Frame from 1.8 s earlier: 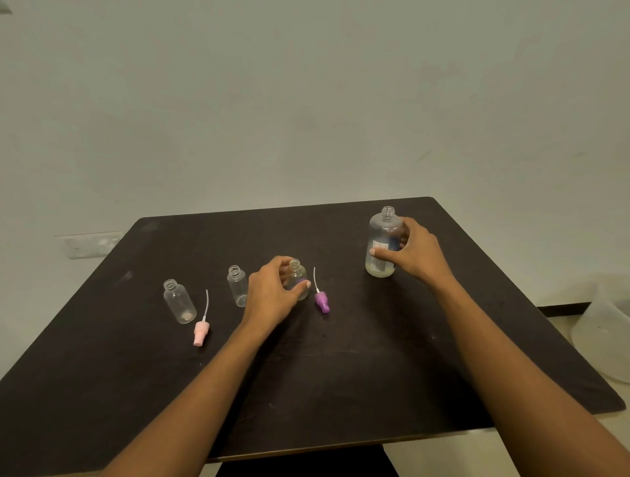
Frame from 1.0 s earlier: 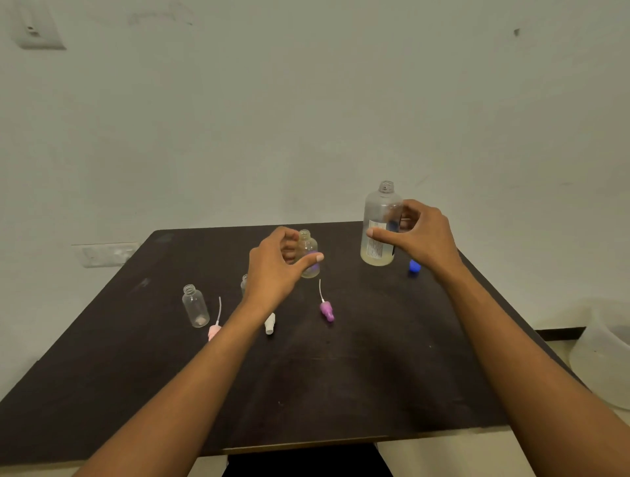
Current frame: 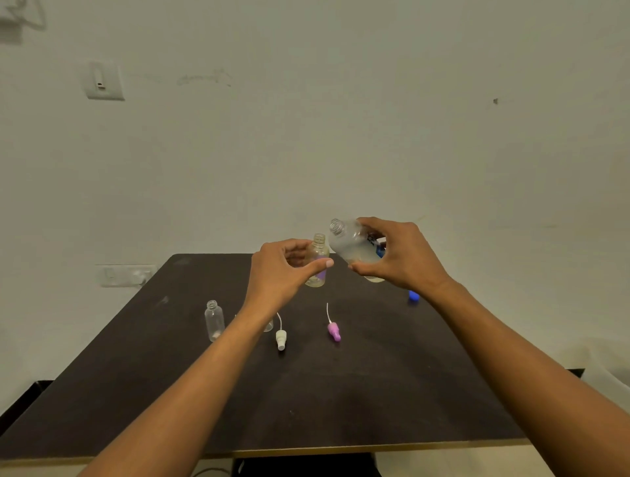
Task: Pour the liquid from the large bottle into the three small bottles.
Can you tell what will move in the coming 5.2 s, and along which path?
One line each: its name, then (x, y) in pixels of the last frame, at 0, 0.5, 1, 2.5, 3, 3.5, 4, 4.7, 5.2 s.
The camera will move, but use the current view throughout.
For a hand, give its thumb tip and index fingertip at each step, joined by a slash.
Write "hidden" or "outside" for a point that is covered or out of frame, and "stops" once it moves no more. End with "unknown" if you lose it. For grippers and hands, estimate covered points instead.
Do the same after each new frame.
small bottle with purple label: (317, 262) (318, 265) (316, 269) (317, 274) stops
left hand: (332, 259)/(311, 242) (333, 264)/(311, 245) (332, 268)/(314, 249) (332, 274)/(315, 254) stops
right hand: (350, 265)/(358, 220) (355, 260)/(351, 218) (356, 260)/(348, 216) (360, 255)/(346, 214) (362, 254)/(345, 215) stops

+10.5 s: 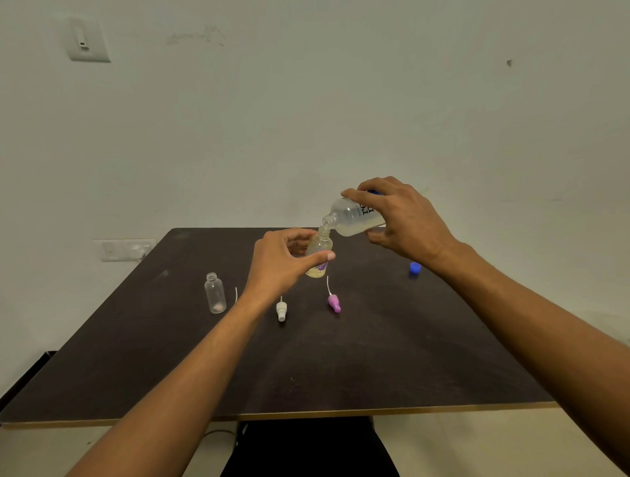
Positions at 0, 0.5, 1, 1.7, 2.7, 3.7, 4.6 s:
large clear bottle with blue label: (358, 213) (359, 214) (359, 220) (377, 239) (405, 249) (400, 254) (397, 261)
small bottle with purple label: (319, 253) (319, 253) (320, 250) (319, 255) (315, 279) stops
left hand: (334, 254)/(318, 233) (334, 255)/(319, 234) (335, 251)/(319, 234) (332, 255)/(316, 240) (325, 280)/(310, 267) (285, 269)/(267, 244) (273, 283)/(258, 273)
right hand: (373, 227)/(350, 190) (372, 229)/(349, 193) (365, 241)/(352, 199) (367, 245)/(380, 214) (396, 254)/(407, 224) (391, 261)/(404, 228) (388, 270)/(400, 234)

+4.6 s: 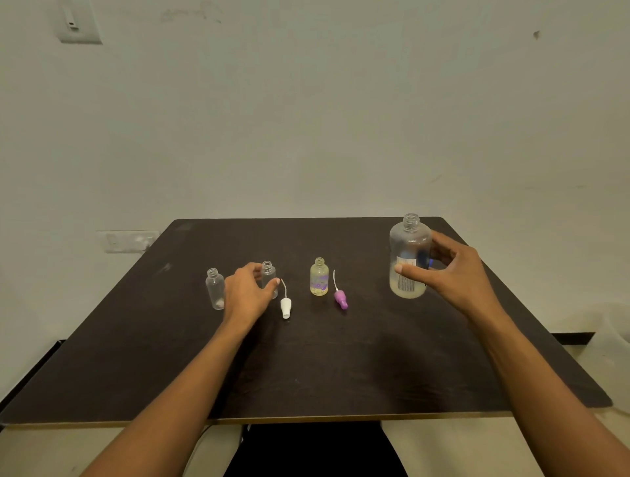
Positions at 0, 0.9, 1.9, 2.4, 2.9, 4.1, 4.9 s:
large clear bottle with blue label: (409, 258) (403, 212) (390, 198) stops
small clear bottle: (269, 280) (325, 226) (337, 232) (338, 236) (337, 238) stops
left hand: (277, 279)/(261, 268) (340, 221)/(324, 205) (352, 230)/(338, 211) (352, 234)/(338, 216) (352, 237)/(337, 218) (355, 239)/(341, 223) (355, 241)/(340, 225)
right hand: (399, 268)/(412, 228) (392, 229)/(409, 176) (392, 219)/(381, 166) (397, 218)/(380, 168) stops

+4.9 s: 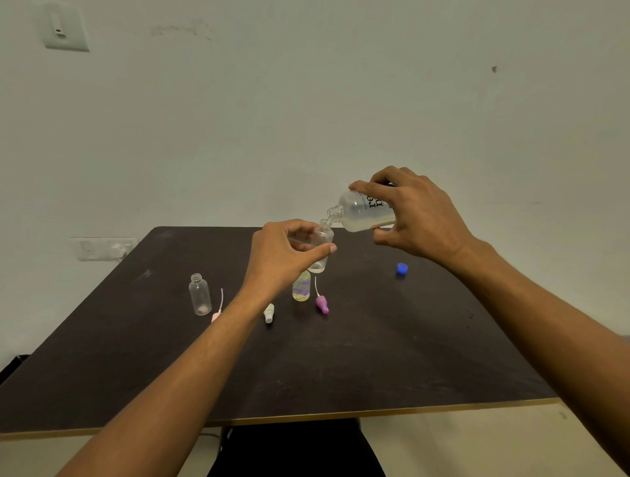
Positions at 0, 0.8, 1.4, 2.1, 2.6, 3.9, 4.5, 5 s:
large clear bottle with blue label: (367, 208) (365, 209) (364, 210) (363, 210) (363, 210) (365, 212) (363, 220) (362, 234)
right hand: (376, 227)/(358, 181) (376, 228)/(356, 183) (375, 230)/(355, 184) (374, 229)/(354, 184) (373, 229)/(353, 184) (376, 232)/(355, 187) (369, 241)/(353, 195) (357, 249)/(358, 205)

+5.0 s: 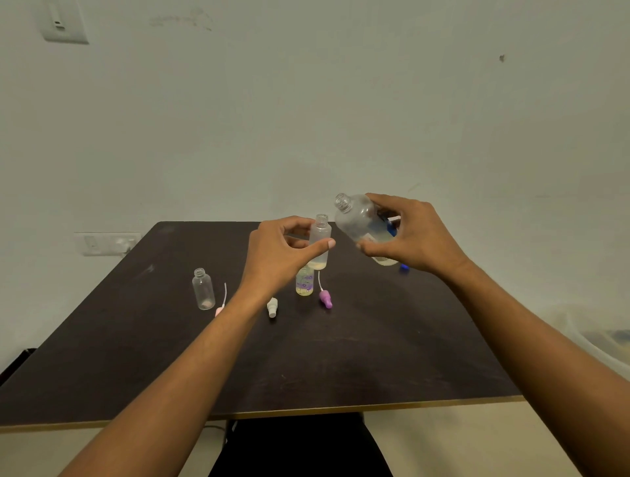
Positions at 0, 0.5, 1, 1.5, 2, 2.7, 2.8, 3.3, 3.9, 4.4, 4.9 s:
large clear bottle with blue label: (366, 228) (384, 223) (390, 228) (392, 239) (398, 246) (392, 245) (388, 246) (380, 248) (380, 248) (399, 232) (393, 224)
small clear bottle: (319, 243) (309, 243) (275, 258) (254, 272) (257, 281) stops
small clear bottle: (203, 289) (203, 289) (203, 289) (203, 289) (203, 289) (203, 289) (203, 289) (201, 290) (200, 273) (292, 228) (324, 230)
left hand: (333, 240)/(319, 226) (322, 242)/(308, 229) (286, 256)/(274, 245) (262, 272)/(251, 260) (263, 282)/(253, 271) (234, 244)/(213, 219) (223, 253)/(202, 228) (217, 293)/(197, 271) (215, 272)/(202, 258) (301, 231)/(288, 215) (331, 231)/(320, 213)
right hand: (361, 243)/(362, 199) (375, 225)/(385, 196) (382, 233)/(392, 206) (384, 245)/(394, 212) (391, 253)/(399, 216) (387, 252)/(395, 215) (383, 252)/(392, 215) (374, 256)/(381, 219) (375, 255)/(381, 217) (394, 237)/(403, 201) (383, 235)/(395, 190)

